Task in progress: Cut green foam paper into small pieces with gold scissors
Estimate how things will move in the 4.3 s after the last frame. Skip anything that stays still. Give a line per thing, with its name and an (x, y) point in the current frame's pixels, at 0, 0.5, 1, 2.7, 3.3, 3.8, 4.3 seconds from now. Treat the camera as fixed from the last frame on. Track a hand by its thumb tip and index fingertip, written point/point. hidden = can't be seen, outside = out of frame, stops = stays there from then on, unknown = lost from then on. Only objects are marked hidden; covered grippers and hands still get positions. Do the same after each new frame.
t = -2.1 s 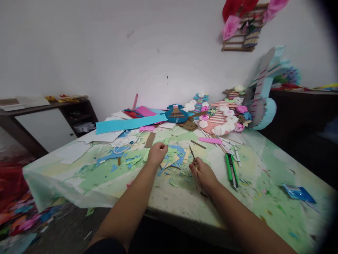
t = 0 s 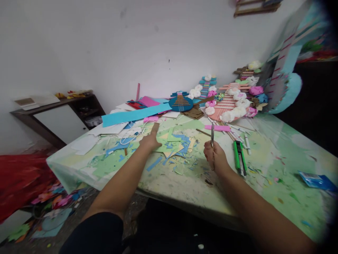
gold scissors: hidden hidden (212, 143) (209, 143) (207, 145) (213, 144) (221, 141)
green foam paper sheet: (162, 145) (162, 133) (168, 126) (173, 136) (174, 140) stops
pale yellow foam paper sheet: (172, 149) (172, 149) (172, 149) (172, 149) (164, 127) (196, 139) (195, 148)
left hand: (161, 145)/(157, 132) (156, 125)/(155, 125) (160, 127)/(158, 126) (162, 137)/(160, 127) (154, 132)/(152, 129) (187, 142)/(183, 140) (190, 151)/(190, 149)

